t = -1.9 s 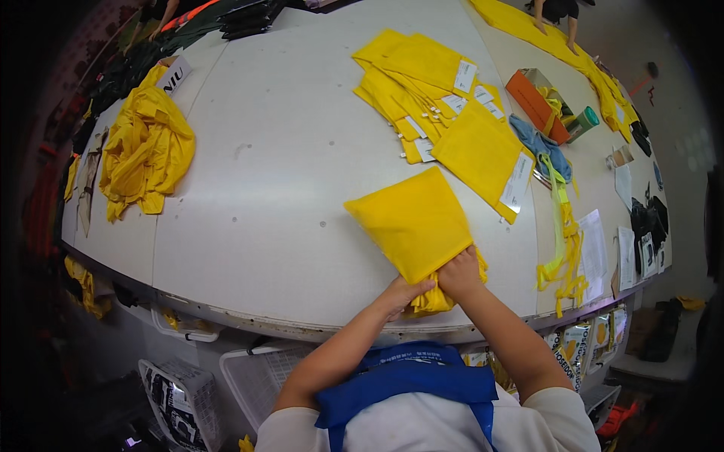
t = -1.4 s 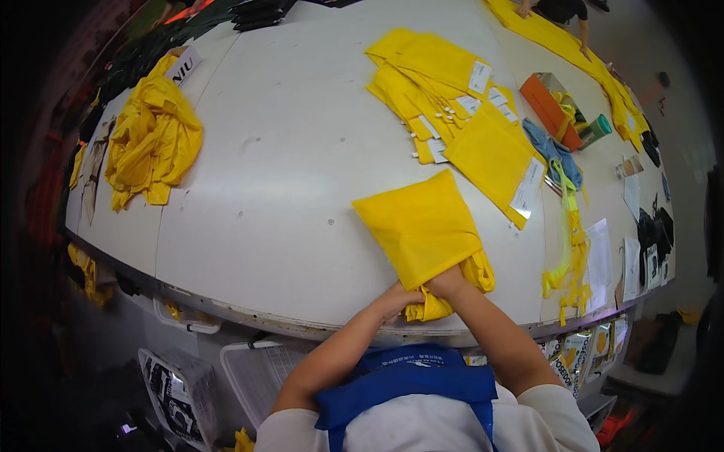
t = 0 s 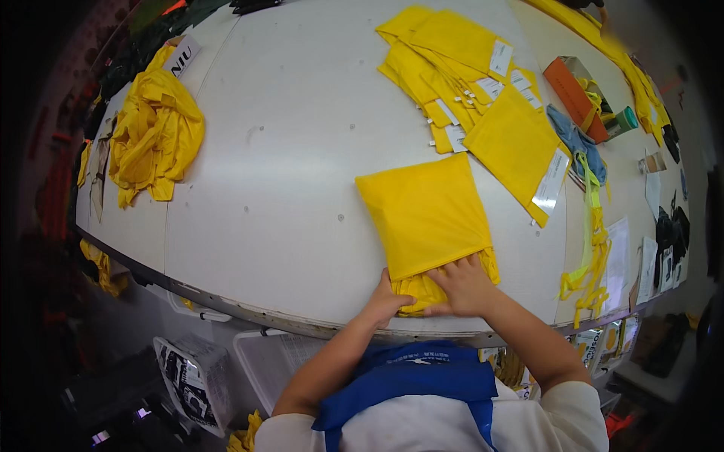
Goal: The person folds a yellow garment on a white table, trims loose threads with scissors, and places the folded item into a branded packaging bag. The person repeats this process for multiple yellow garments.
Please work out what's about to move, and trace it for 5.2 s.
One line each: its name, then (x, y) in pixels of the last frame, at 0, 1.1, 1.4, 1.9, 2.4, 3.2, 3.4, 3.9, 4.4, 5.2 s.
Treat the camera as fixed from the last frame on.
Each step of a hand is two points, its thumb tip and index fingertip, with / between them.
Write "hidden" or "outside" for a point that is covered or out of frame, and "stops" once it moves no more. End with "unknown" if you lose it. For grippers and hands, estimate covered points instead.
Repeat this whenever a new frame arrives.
yellow zippered packaging bag: (428, 215) (457, 310) (458, 310) (461, 314) (462, 321) (469, 321) (466, 321) (461, 315) (456, 306) (473, 274)
folded yellow garment: (430, 292) (424, 290) (427, 292) (435, 300) (436, 305) (445, 304) (443, 302) (435, 305) (425, 299) (440, 272)
left hand: (415, 299)/(404, 266) (414, 273)/(416, 267) (414, 270)/(413, 267) (431, 289)/(433, 286) (435, 272)/(437, 267) (444, 291)/(440, 281) (438, 285)/(441, 273) (432, 258)/(428, 253) (421, 259)/(420, 259) (419, 267)/(423, 262)
right hand: (429, 294)/(426, 256) (437, 269)/(435, 237) (442, 269)/(439, 237) (457, 287)/(452, 254) (457, 297)/(449, 265) (463, 290)/(459, 264) (463, 273)/(454, 256) (451, 269)/(442, 253) (440, 250)/(442, 235) (421, 320)/(420, 298)

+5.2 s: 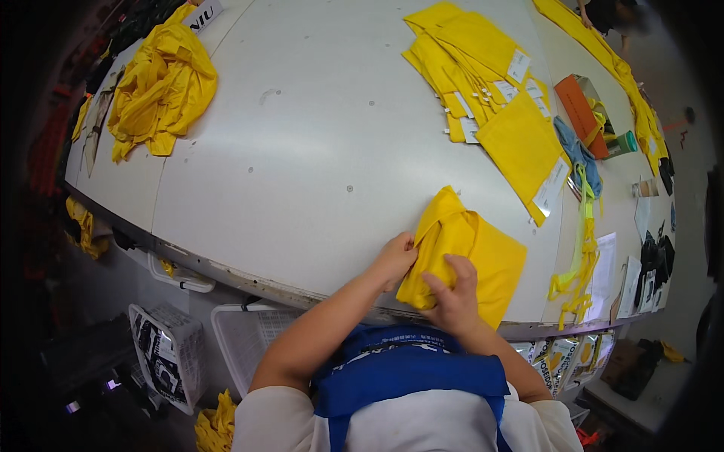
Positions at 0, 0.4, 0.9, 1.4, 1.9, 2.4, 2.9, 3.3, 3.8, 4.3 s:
yellow zippered packaging bag: (475, 260) (478, 260) (478, 261) (463, 270) (455, 273) (452, 277) (446, 272) (460, 269) (455, 272) (454, 274)
folded yellow garment: (443, 254) (441, 248) (442, 251) (421, 276) (419, 275) hidden hidden hidden hidden hidden
left hand: (421, 248)/(424, 245) (421, 272)/(420, 260) (420, 277)/(413, 275) (404, 286)/(404, 279) (409, 303)/(401, 293) (419, 275)/(414, 271) (395, 274)/(390, 267) (441, 277)/(437, 272) (430, 268)/(423, 265) (417, 270)/(416, 264)
right hand: (421, 300)/(426, 275) (445, 278)/(446, 256) (450, 277)/(449, 256) (421, 289)/(416, 274) (413, 309)/(412, 303) (416, 267)/(435, 222) (420, 298)/(425, 265) (412, 290)/(418, 263) (442, 284)/(449, 259) (423, 298)/(431, 282)

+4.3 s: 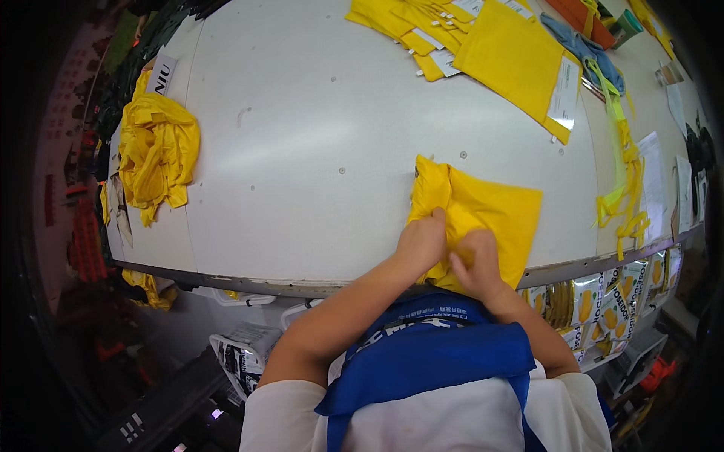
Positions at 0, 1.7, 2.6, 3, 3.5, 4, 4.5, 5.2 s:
yellow zippered packaging bag: (477, 226) (472, 214) (467, 212) (464, 245) (466, 247) (462, 249) (553, 302) (553, 359)
left hand: (439, 231)/(436, 224) (422, 267)/(420, 264) (420, 261)/(418, 256) (431, 219)/(427, 194) (437, 217)/(433, 197) (431, 215)/(430, 197) (529, 325)/(553, 278) (485, 326)/(496, 301)
right hand: (449, 261)/(450, 243) (433, 235)/(433, 232) (454, 157)/(459, 150) (463, 203)/(472, 187) (459, 229)/(462, 207) (464, 203)/(467, 198) (515, 348)/(560, 316) (547, 368)/(546, 367)

